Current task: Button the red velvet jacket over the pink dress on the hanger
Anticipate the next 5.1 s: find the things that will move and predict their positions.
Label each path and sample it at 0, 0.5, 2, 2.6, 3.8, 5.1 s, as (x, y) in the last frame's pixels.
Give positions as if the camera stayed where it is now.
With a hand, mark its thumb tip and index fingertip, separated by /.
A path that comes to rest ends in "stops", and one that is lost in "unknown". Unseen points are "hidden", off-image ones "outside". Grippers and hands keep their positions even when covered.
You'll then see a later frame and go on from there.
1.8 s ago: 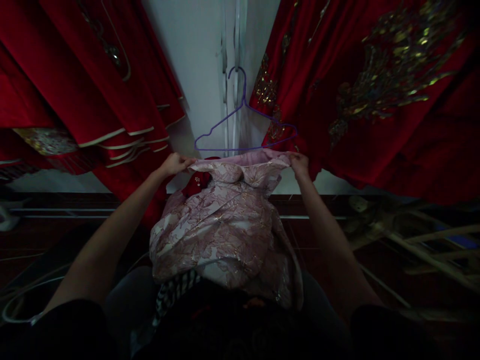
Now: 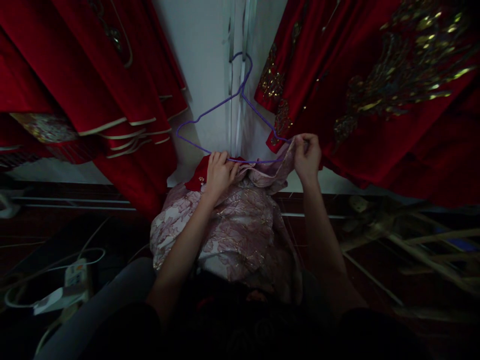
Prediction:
red velvet jacket: (198, 175) (198, 175) (198, 175) (198, 175) (190, 151) (198, 151)
left hand: (240, 165)/(237, 169) (243, 166)/(239, 169) (176, 134)/(180, 147) (195, 116)/(198, 128) (204, 107)/(198, 109) (213, 114)/(203, 113)
right hand: (301, 136)/(298, 137) (268, 131)/(268, 130) (287, 118)/(286, 117) (284, 121)/(283, 119) (281, 123)/(280, 120) (242, 137)/(243, 139)

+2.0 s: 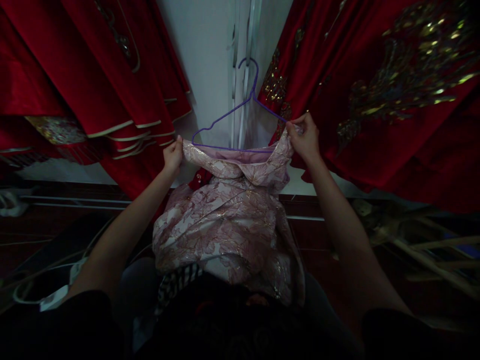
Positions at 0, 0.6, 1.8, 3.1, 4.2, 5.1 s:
red velvet jacket: (199, 179) (199, 179) (194, 154) (202, 154) (232, 135) (243, 134)
left hand: (180, 136)/(184, 149) (199, 119)/(202, 131) (208, 110)/(202, 112) (217, 117)/(207, 116) unknown
right hand: (290, 122)/(289, 120) (287, 124)/(286, 122) (284, 126)/(283, 124) (245, 139)/(246, 141) (256, 119)/(260, 117) (315, 116)/(312, 107)

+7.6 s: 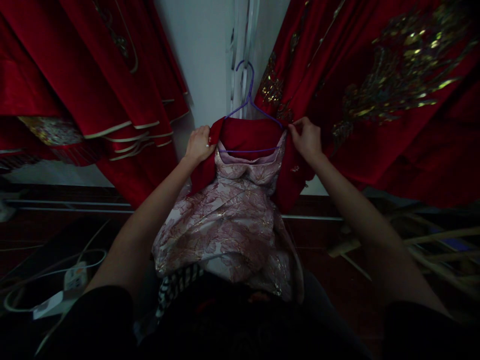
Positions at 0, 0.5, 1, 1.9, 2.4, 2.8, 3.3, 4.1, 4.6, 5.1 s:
red velvet jacket: (250, 136) (246, 139) (245, 139) (241, 150) stops
left hand: (217, 139)/(213, 134) (216, 138)/(210, 132) (210, 135)/(204, 128) (232, 162)/(229, 154) (234, 164)/(237, 159) (240, 160)/(239, 159) (241, 161)/(239, 159) (243, 164)/(243, 160) (238, 162)/(245, 159) (236, 174)/(238, 170)
right hand: (290, 125)/(292, 125) (253, 136)/(257, 147) (252, 143)/(259, 151) (247, 149)/(241, 153) (243, 157)/(243, 152) (245, 156)/(241, 151) (244, 158)/(242, 151) (242, 159)/(245, 152) (244, 188)/(252, 164) (265, 171)/(262, 163)

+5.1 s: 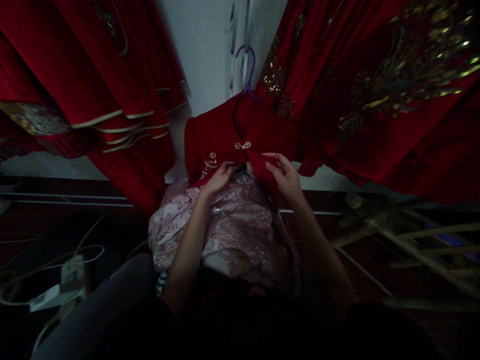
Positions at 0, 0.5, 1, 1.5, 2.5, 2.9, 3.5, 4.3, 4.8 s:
left hand: (235, 168)/(237, 163) (207, 158)/(209, 157) (210, 161)/(212, 157) (213, 160)/(213, 157) (212, 160)/(211, 158) (212, 175)/(214, 169) (209, 177)/(205, 174) (216, 184)/(222, 182) (218, 187)/(220, 182)
right hand: (265, 164)/(263, 156) (223, 163)/(224, 157) (218, 175)/(219, 168) (219, 161)/(216, 158) (217, 159)/(213, 156) (241, 178)/(235, 173) (240, 189)/(235, 181) (234, 182)/(233, 173) (228, 183)/(229, 175)

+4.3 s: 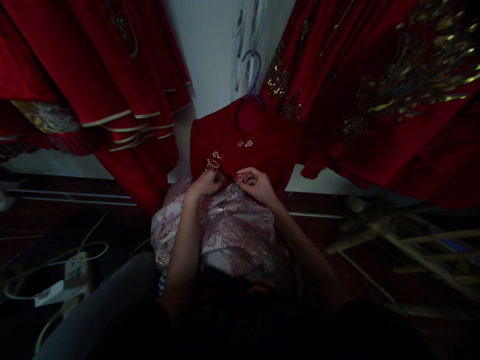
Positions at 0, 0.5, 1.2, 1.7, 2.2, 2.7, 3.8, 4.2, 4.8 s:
left hand: (220, 184)/(226, 182) (222, 188)/(224, 183) (222, 184)/(219, 181) (222, 184)/(221, 183) (222, 183)/(221, 183) (219, 184)/(218, 178) (224, 184)/(221, 178) (225, 173)/(225, 173) (220, 158)/(222, 158)
right hand: (238, 183)/(237, 174) (233, 183)/(233, 176) (228, 183)/(226, 177) (227, 182)/(226, 178) (227, 180)/(227, 178) (233, 182)/(234, 181) (233, 184)/(230, 179) (230, 188)/(232, 182) (233, 189)/(235, 185)

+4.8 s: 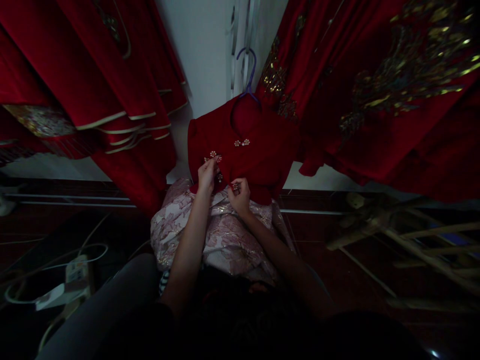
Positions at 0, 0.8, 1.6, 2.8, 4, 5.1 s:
red velvet jacket: (243, 148) (247, 148) (247, 151) (198, 172) (198, 172) hidden
left hand: (217, 157)/(219, 157) (248, 144)/(243, 142) (224, 129)/(222, 113) (203, 111)/(207, 119) (213, 141)/(205, 153) (233, 162)/(224, 164)
right hand: (231, 188)/(233, 184) (233, 188)/(237, 187) (236, 124)/(254, 120) (287, 123)/(283, 125) (292, 150)/(286, 155) unknown

